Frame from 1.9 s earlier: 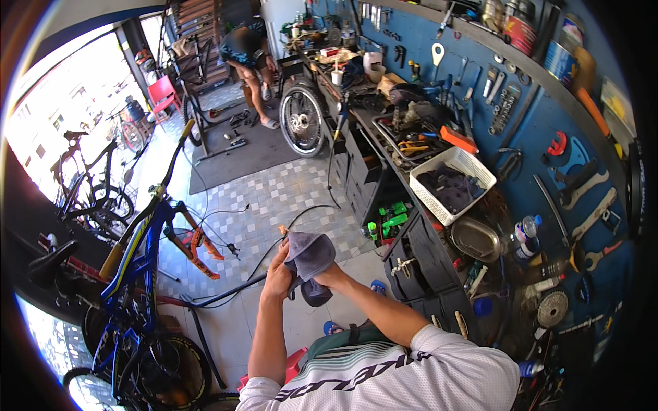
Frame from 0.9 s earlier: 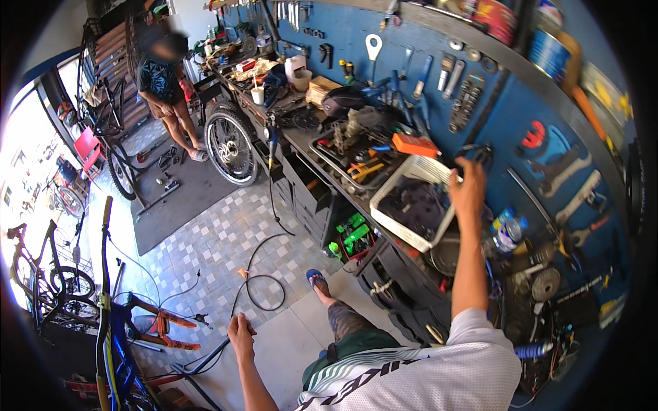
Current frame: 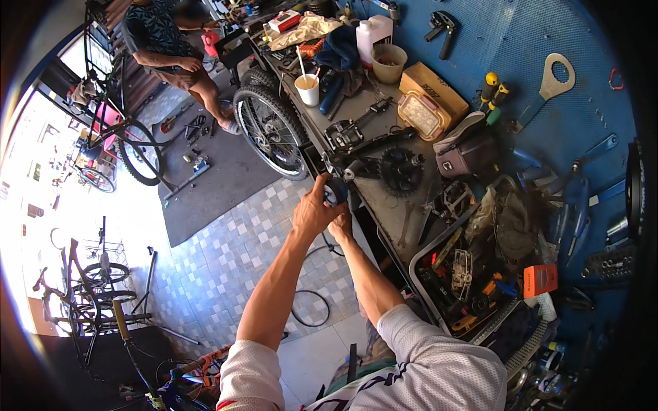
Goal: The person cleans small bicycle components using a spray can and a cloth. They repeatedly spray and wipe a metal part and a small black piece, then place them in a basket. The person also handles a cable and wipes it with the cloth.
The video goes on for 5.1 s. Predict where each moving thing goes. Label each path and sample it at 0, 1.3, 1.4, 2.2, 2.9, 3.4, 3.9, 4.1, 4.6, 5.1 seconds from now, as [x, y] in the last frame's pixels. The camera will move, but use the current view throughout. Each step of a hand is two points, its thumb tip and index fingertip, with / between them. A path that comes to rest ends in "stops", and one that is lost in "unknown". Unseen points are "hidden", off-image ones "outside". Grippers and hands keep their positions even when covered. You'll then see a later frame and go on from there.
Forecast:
blue tire inflator with gauge: [333, 190] [299, 329] [303, 318] [361, 231] stops
black air hose: [314, 292] [329, 354] [330, 355] [339, 378] outside outside outside outside outside outside
left hand: [346, 207]/[329, 176] [286, 325]/[274, 298] [300, 313]/[287, 288] [447, 216]/[440, 180] unknown
right hand: [324, 205]/[333, 192] [342, 366]/[339, 359] [354, 362]/[350, 358] [389, 378]/[388, 371] [437, 405]/[430, 392] outside outside outside outside outside

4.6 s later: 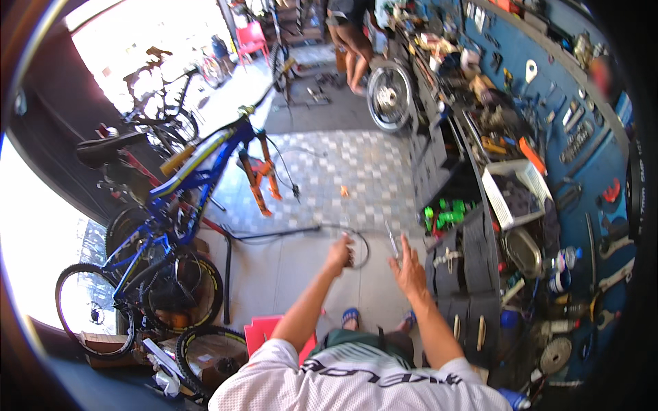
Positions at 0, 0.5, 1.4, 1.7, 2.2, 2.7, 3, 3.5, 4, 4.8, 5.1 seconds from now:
black and silver brake caliper: [349, 254] [332, 249] [318, 258] [324, 260] [327, 259] [332, 261] [329, 257] [334, 258] stops
air blow gun with thin nozzle: [395, 245] [415, 246] [336, 266] [339, 264] [343, 258] [344, 264] [349, 264] [346, 260] [351, 259] [350, 261] [355, 264]
black air hose: [355, 232] [376, 234] [371, 245] [374, 243] [376, 245] [377, 246] [375, 249] stops
left hand: [345, 235]/[354, 245] [330, 238]/[332, 238] [320, 249]/[318, 251] [326, 250]/[325, 252] [329, 247]/[328, 251] [333, 250]/[334, 254] [331, 253]/[331, 251] [336, 259]/[338, 250] [338, 257]/[342, 248] [339, 259]/[341, 246] [338, 258]/[338, 251]
right hand: [388, 259]/[406, 233] [409, 256]/[421, 251] [338, 273]/[344, 273] [341, 271]/[348, 270] [345, 265]/[351, 267] [348, 268]/[355, 268] [348, 271]/[358, 270] [354, 266]/[356, 268] [355, 266]/[359, 267] [353, 269]/[361, 269] [358, 272]/[363, 272]

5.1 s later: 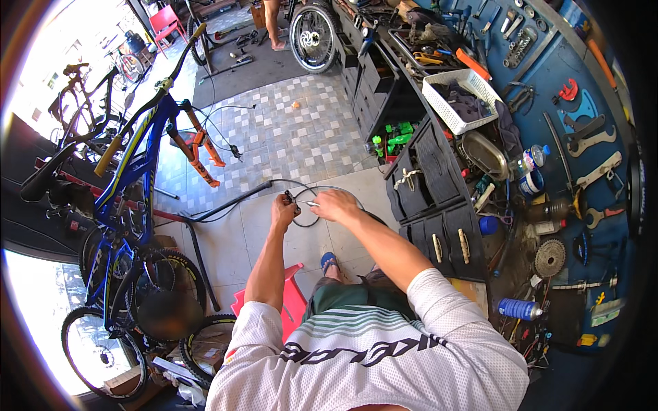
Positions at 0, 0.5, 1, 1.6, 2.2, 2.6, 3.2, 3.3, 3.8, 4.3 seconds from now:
black and silver brake caliper: [292, 202] [280, 187] [291, 200] [299, 189] [294, 187] [291, 188] [281, 191] [283, 194] [288, 189] [287, 188]
air blow gun with thin nozzle: [311, 204] [367, 217] [368, 224] [322, 194] [318, 198] [316, 197] [367, 194] [368, 197] [366, 199] [322, 198]
black air hose: [327, 186] [325, 190] [341, 200] [316, 212] [318, 217] [317, 215] [333, 197] [332, 197] [333, 197] [315, 214]
left hand: [293, 205]/[291, 197] [271, 185]/[278, 171] [278, 199]/[287, 179] [299, 186]/[298, 180] [293, 186]/[291, 181] [289, 187]/[287, 182] [271, 192]/[272, 176] [273, 196]/[274, 178] [278, 190]/[280, 175] [288, 187]/[288, 180]
right hand: [316, 211]/[321, 210] [366, 224]/[370, 219] [370, 231]/[373, 228] [323, 204]/[333, 204] [324, 203]/[333, 204] [319, 203]/[328, 202] [366, 198]/[370, 195] [366, 201]/[370, 198] [365, 206]/[369, 202] [327, 206]/[335, 206]

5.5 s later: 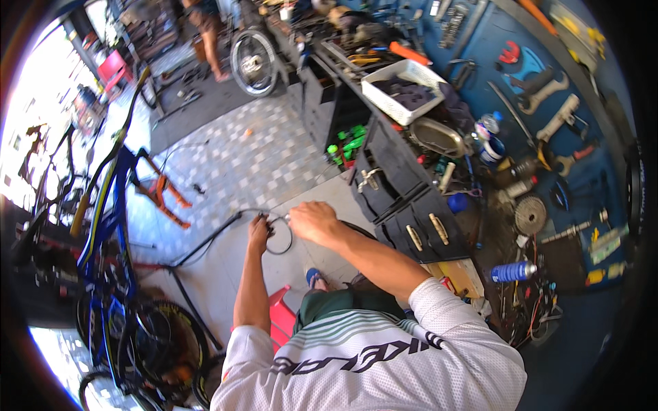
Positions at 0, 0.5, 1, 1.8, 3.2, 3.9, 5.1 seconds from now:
black and silver brake caliper: [266, 226] [275, 210] [289, 194] [304, 162] [314, 133] stops
air blow gun with thin nozzle: [288, 218] [312, 218] [327, 181] [348, 144] [337, 125] [337, 121] [343, 122]
black air hose: [290, 238] [303, 231] [332, 202] [330, 157] [301, 135] [304, 132] [308, 133]
left hand: [266, 217]/[269, 215] [271, 198]/[275, 196] [289, 182]/[292, 183] [303, 144]/[308, 153] [316, 119]/[320, 128] [313, 120]/[319, 125] [319, 122]/[322, 127]
right hand: [291, 225]/[300, 223] [316, 220]/[323, 221] [336, 183]/[342, 185] [350, 147]/[355, 153] [339, 129]/[346, 138] [338, 123]/[345, 131] [343, 124]/[349, 134]

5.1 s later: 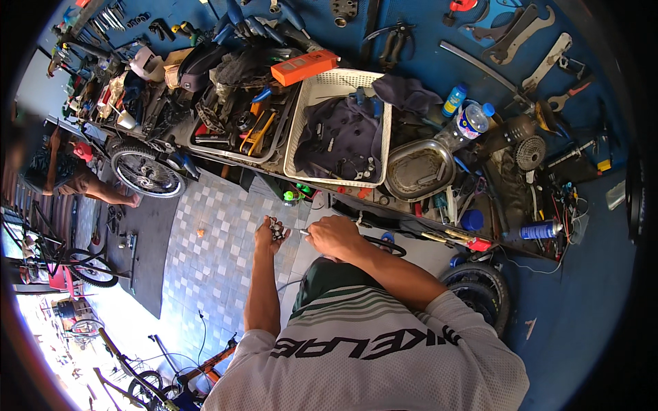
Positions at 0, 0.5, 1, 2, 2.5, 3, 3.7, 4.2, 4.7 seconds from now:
black and silver brake caliper: [277, 230] [279, 228] [279, 230] [347, 127] [363, 129] [349, 85] [359, 92] hidden hidden
air blow gun with thin nozzle: [304, 232] [310, 229] [312, 233] [380, 248] [395, 251] stops
black air hose: [289, 284] [291, 281] [290, 281] [351, 250] [365, 248] [366, 245] [359, 242] stops
left hand: [266, 216]/[275, 219] [269, 214]/[278, 217] [268, 216]/[278, 219] [345, 119]/[341, 114] [365, 122]/[361, 117] [343, 77]/[340, 74] [347, 99]/[352, 93] [349, 104]/[344, 97] [347, 117]/[344, 113]
right hand: [308, 240]/[320, 239] [316, 240]/[327, 237] [318, 244]/[329, 242] [380, 254]/[382, 251] [394, 258]/[395, 251] stops

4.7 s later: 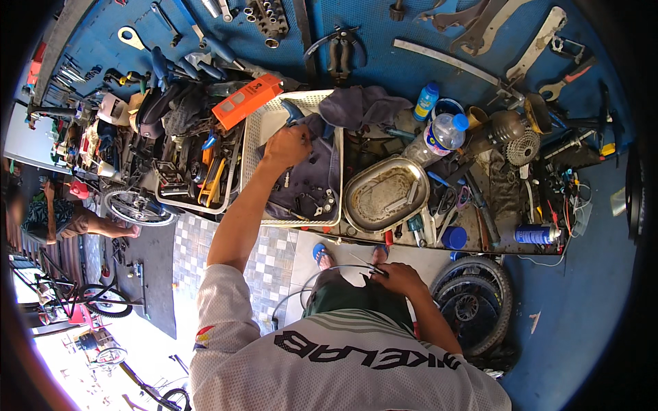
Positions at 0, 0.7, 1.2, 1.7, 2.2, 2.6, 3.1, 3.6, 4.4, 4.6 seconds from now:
air blow gun with thin nozzle: [376, 269] [381, 269] [384, 269] [384, 270] [384, 273] [387, 276] [405, 272] [400, 256] [422, 262] [422, 262]
black air hose: [337, 266] [344, 268] [347, 269] [346, 270] [347, 272] [352, 274] [342, 281] [330, 282] [429, 323] [429, 323]
small black round piece: hidden hidden hidden hidden hidden [298, 132] [301, 200] [301, 247] [357, 291] [353, 292]
left hand: [305, 141]/[302, 137] [313, 139]/[311, 132] [298, 135]/[295, 129] [291, 154]/[295, 145] [314, 150]/[314, 138] [308, 137]/[301, 128] [305, 209]/[295, 193] [307, 257]/[292, 244] [357, 296]/[349, 285] [351, 296]/[344, 287]
right hand: [373, 278]/[377, 269] [377, 276]/[380, 268] [378, 278]/[382, 268] [378, 279]/[381, 268] [377, 280]/[380, 270] [380, 282]/[383, 274] [398, 276]/[399, 259] [392, 247]/[390, 242] [419, 293]/[422, 281] [447, 292]/[451, 286]

